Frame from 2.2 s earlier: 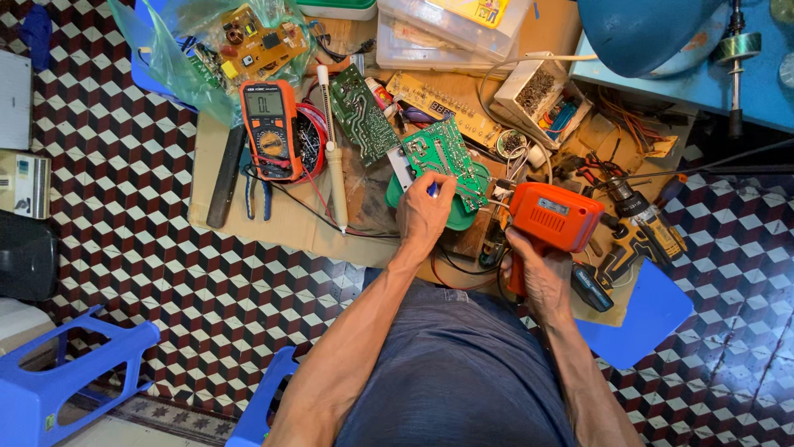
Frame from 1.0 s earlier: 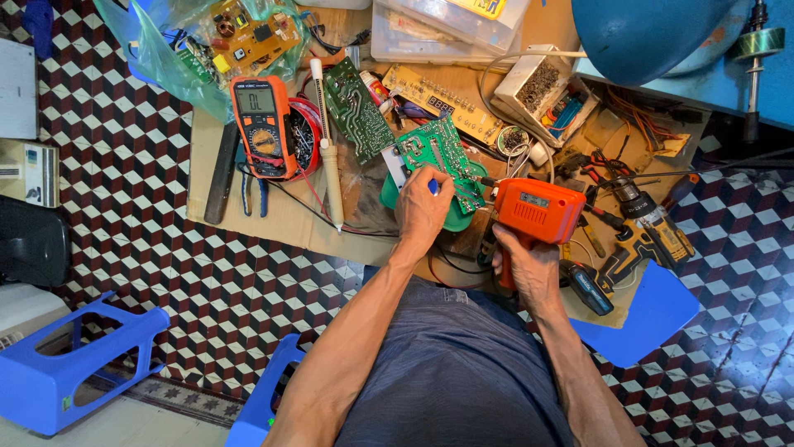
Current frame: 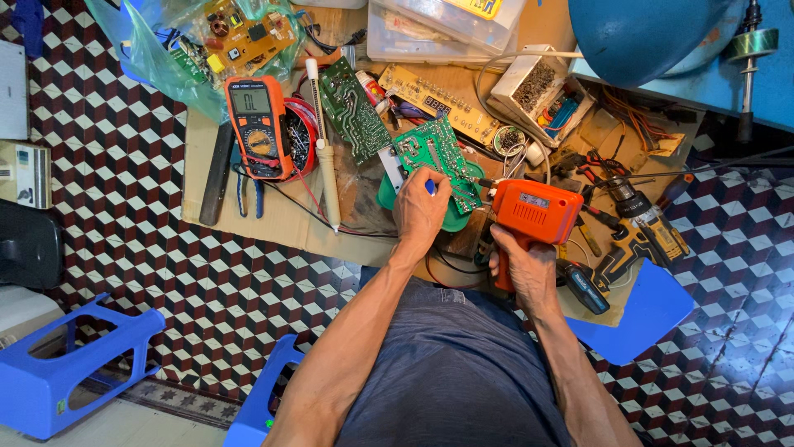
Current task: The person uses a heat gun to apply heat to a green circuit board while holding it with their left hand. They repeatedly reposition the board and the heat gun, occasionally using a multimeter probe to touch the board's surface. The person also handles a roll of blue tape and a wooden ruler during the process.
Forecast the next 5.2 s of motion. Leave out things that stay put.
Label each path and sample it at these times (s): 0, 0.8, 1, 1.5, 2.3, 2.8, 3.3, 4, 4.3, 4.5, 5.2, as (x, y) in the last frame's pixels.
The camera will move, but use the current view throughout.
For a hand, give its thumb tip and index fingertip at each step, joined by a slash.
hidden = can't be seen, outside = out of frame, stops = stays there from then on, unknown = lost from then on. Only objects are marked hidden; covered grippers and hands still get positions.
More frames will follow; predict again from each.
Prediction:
orange soldering gun: (533, 214) (534, 214) (545, 216) (541, 211) (533, 210) (532, 211) (531, 211) (615, 258) (615, 271) (609, 244) (558, 129)
small blue solder spool: (431, 186) (430, 187) (427, 185) (428, 184) (431, 183) (432, 184) (433, 184) (340, 222) (350, 207) stops
left hand: (446, 180)/(440, 184) (446, 180)/(440, 184) (443, 177)/(436, 179) (445, 178)/(439, 181) (446, 178)/(439, 182) (447, 179)/(440, 183) (445, 180)/(441, 183) (356, 206)/(355, 206) (360, 211)/(327, 200) (408, 223)/(403, 218) (433, 188)/(431, 187)
right hand: (495, 231)/(498, 229) (495, 230)/(498, 229) (506, 230)/(504, 228) (502, 227)/(501, 225) (494, 228)/(497, 227) (494, 228)/(496, 228) (495, 227)/(495, 227) (581, 255)/(569, 255) (585, 268)/(568, 267) (582, 243)/(565, 245) (533, 133)/(519, 153)

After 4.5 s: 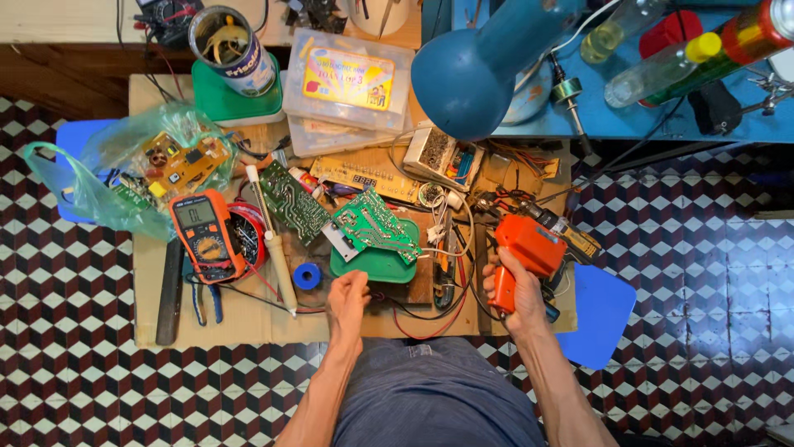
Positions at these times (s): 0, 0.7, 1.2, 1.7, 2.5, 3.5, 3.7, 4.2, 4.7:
orange soldering gun: (526, 248) (459, 165) (460, 168) (449, 172) stops
green circuit board with heat sink: (373, 227) (373, 222) (368, 164) (409, 121) (407, 123) (408, 121) (408, 122) (405, 130) (354, 196)
left hand: (362, 275)/(358, 273) (376, 240)/(375, 239) (376, 193)/(375, 184) (411, 147)/(411, 135) (412, 146)/(409, 129) (410, 146)/(409, 134) (411, 145)/(410, 133) (407, 150)/(406, 134) (348, 227)/(345, 202)
right hand: (506, 253)/(495, 259) (443, 176)/(439, 194) (441, 195)/(454, 212) (457, 146)/(451, 143) (443, 145)/(450, 134) (442, 138)/(454, 123) (442, 140)/(453, 124) (442, 145)/(448, 137) (409, 271)/(405, 245)

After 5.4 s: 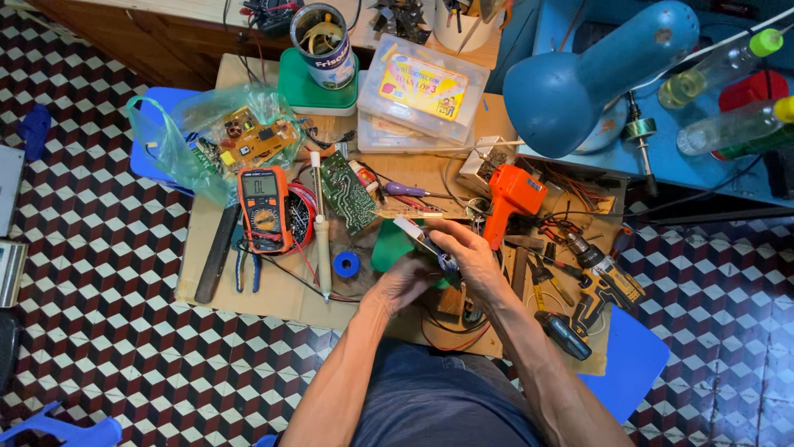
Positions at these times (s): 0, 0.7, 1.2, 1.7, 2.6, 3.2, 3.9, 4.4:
green circuit board with heat sink: (426, 243) (418, 234) (421, 227) (421, 227) (421, 227) (421, 227) (415, 237) (428, 231)
long yellow display circuit board: (416, 211) (416, 211) (442, 195) (430, 187) (411, 109) (437, 120) stops
left hand: (434, 263)/(438, 245) (362, 222)/(361, 218) (393, 167)/(390, 163) (403, 177)/(398, 177) (375, 131)/(372, 130) (380, 212)/(382, 208) (376, 226)/(379, 212) (442, 229)/(431, 221)
right hand: (436, 237)/(426, 225) (462, 219)/(461, 213) (494, 283)/(490, 280) (413, 87)/(429, 65) (405, 150)/(425, 130) (465, 284)/(480, 276) (478, 280)/(482, 276) (665, 198)/(668, 193)

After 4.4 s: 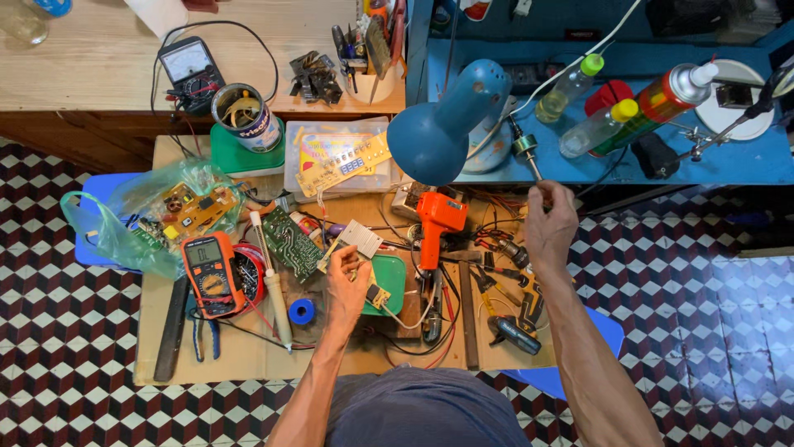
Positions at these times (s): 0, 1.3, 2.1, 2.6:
red and black multimeter probes: (447, 302) (456, 284) (508, 282) (505, 253)
left hand: (364, 256)/(354, 251) (389, 314)/(386, 305) (383, 288)/(388, 298) (359, 283)/(360, 294)
right hand: (534, 191)/(538, 187) (453, 277)/(463, 282) (494, 281)/(501, 286) (500, 257)/(502, 254)

